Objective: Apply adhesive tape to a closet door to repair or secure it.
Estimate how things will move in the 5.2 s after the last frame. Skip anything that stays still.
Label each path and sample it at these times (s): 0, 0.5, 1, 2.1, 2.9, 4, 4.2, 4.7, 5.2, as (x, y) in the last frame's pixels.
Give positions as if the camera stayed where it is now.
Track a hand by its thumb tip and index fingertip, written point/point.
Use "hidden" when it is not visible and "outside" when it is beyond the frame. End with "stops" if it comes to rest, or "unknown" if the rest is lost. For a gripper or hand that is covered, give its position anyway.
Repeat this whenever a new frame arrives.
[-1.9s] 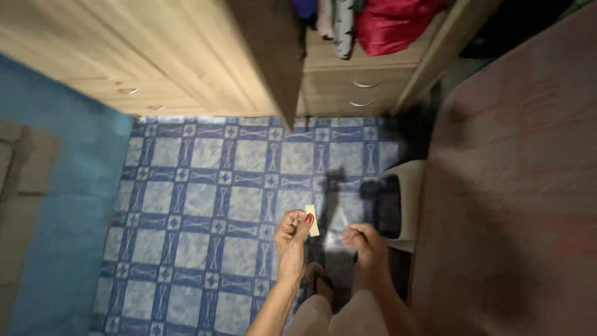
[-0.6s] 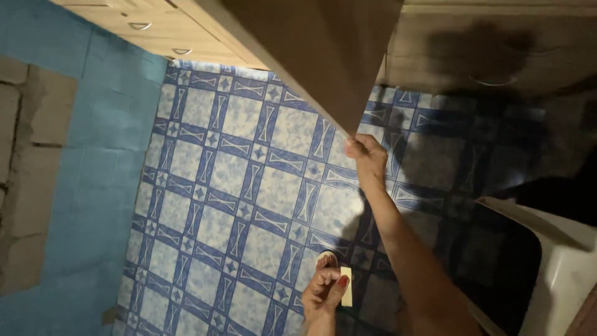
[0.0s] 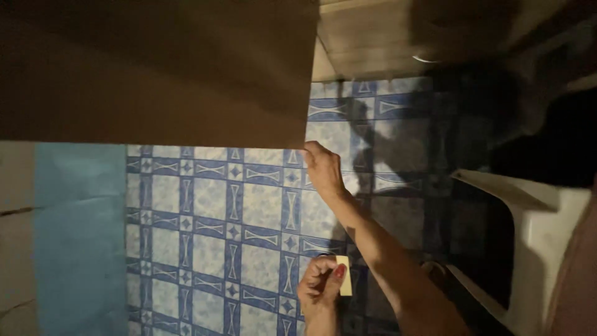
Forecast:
strip of beige adhesive tape: (344, 275) (352, 262) (435, 168) (495, 110) (502, 109) (502, 100) (499, 104) (490, 100) (487, 137)
wooden closet door with latch: (168, 73) (177, 53) stops
left hand: (339, 269)/(333, 267) (350, 254)/(346, 255) (432, 163)/(428, 158) (492, 107)/(493, 103) (501, 104)/(501, 101) (499, 99)/(502, 90) (500, 101)/(502, 90) (490, 92)/(493, 83) (487, 121)/(492, 108)
right hand: (299, 152)/(300, 146) (323, 153)/(321, 147) (487, 137)/(475, 128) (509, 118)/(506, 99) (519, 100)/(515, 112) (515, 92)/(557, 81) (512, 100)/(552, 81) (509, 165)/(513, 156) outside

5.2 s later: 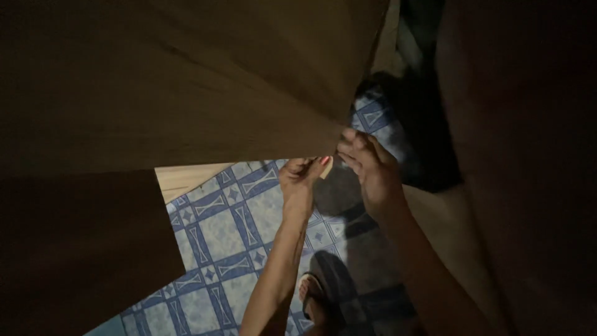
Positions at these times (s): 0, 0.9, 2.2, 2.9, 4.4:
strip of beige adhesive tape: (326, 168) (383, 89) stops
plain wooden closet door: (215, 82) (395, 7) outside (408, 3) (408, 15)
left hand: (323, 160)/(320, 155) (379, 89)/(376, 85) (376, 89)/(375, 86) (376, 82)/(377, 79) (380, 81)/(380, 78)
right hand: (360, 143)/(350, 135) (390, 67)/(377, 73) (394, 77)/(397, 62) (387, 81)/(389, 65) (384, 80)/(390, 68)

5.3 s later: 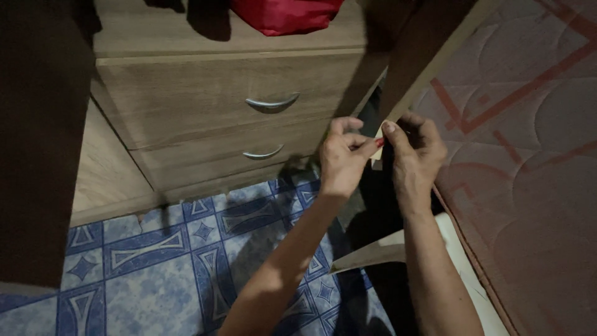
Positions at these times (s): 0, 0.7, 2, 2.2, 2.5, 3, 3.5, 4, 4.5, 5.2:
strip of beige adhesive tape: (380, 142) (377, 146) (382, 135) (382, 134) (383, 137) (386, 134) (388, 131) (388, 132) (393, 126) (392, 128)
plain wooden closet door: (429, 56) (432, 60) (435, 51) (435, 53) (437, 55) (436, 58) (434, 65) (433, 68) (434, 64) (439, 59)
left hand: (378, 139)/(367, 129) (375, 142)/(374, 142) (376, 143)/(376, 140) (375, 140)/(376, 135) (376, 139)/(377, 135) (378, 141)/(379, 135) (379, 140)/(380, 136) (378, 140)/(378, 137) (379, 134)/(377, 129) (378, 136)/(376, 130)
right hand: (390, 125)/(399, 118) (400, 127)/(407, 115) (409, 129)/(403, 119) (407, 132)/(401, 120) (403, 135)/(402, 121) (397, 135)/(402, 121) (394, 130)/(403, 120) (395, 128)/(403, 122) (396, 125)/(417, 113) (401, 122)/(421, 99)

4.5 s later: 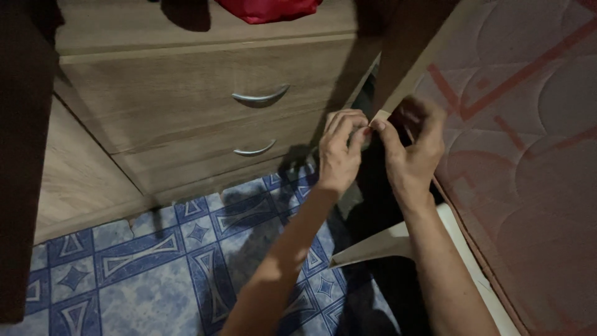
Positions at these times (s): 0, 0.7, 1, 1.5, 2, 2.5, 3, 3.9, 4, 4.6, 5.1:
strip of beige adhesive tape: (379, 119) (378, 121) (380, 120) (382, 122) (380, 121) (381, 119) (355, 124) (350, 130) (349, 132) (350, 129) (369, 130)
plain wooden closet door: (418, 51) (422, 46) (424, 44) (428, 43) (426, 42) (427, 42) (378, 57) (373, 47) (373, 47) (377, 44) (398, 41)
left hand: (365, 127)/(363, 122) (364, 130)/(362, 124) (364, 132)/(362, 125) (367, 132)/(363, 126) (353, 131)/(348, 122) (363, 133)/(369, 130) (344, 141)/(347, 132) (348, 135)/(346, 133) (348, 135)/(349, 132) (341, 153)/(342, 142) (349, 142)/(354, 136)
right hand: (382, 118)/(402, 105) (387, 114)/(407, 89) (380, 120)/(426, 73) (377, 128)/(426, 77) (380, 124)/(420, 76) (376, 126)/(414, 80) (364, 135)/(376, 115) (376, 142)/(396, 133) (385, 137)/(393, 131) (377, 138)/(368, 134) (377, 131)/(380, 117)

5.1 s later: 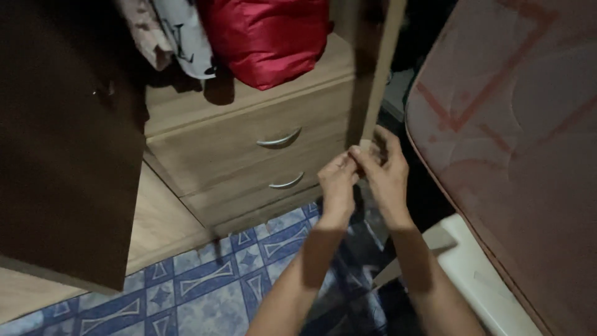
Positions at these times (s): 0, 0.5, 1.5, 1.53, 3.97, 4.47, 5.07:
strip of beige adhesive tape: (366, 146) (357, 133) (356, 142) (356, 143) hidden hidden hidden
wooden closet door with latch: (67, 149) (67, 149) (67, 149) (67, 149) (152, 151) (145, 162) (59, 154)
plain wooden closet door: (376, 67) (369, 69) (375, 69) (376, 68) hidden hidden (405, 76)
left hand: (353, 158)/(358, 153) (351, 151)/(355, 145) (346, 151)/(351, 147) (347, 150)/(352, 147) (165, 280)/(146, 267) (157, 285)/(144, 285) (162, 308)/(156, 291)
right hand: (364, 146)/(369, 133) (357, 133)/(366, 125) (369, 149)/(361, 148) (369, 149)/(361, 148) unknown

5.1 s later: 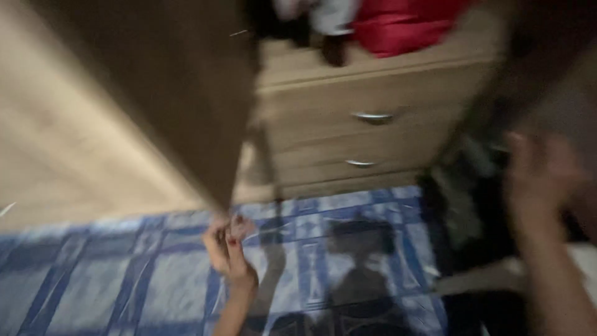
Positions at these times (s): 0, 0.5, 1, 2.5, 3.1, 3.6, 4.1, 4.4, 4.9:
strip of beige adhesive tape: hidden (503, 139) hidden (501, 134) (512, 137) (517, 137) (500, 137) (497, 134) (508, 139)
wooden closet door with latch: (173, 84) (191, 76) stops
plain wooden closet door: (541, 61) (540, 60) (538, 52) (554, 47) (563, 46) (572, 47) (546, 56) (540, 55) (554, 58)
left hand: (236, 240)/(232, 224) (446, 178)/(451, 180) (568, 91)/(527, 90) (488, 142)/(490, 142) (502, 135)/(498, 136) (510, 127)/(501, 143) (491, 149)/(492, 140) (490, 145)/(473, 130) (500, 144)/(482, 114)
right hand: (529, 144)/(525, 149) (528, 125)/(525, 128) (488, 151)/(477, 154) (534, 137)/(538, 124) (534, 135)/(538, 129) (522, 141)/(538, 131) (539, 131)/(526, 129) (525, 131)/(527, 120) (538, 133)/(517, 129)

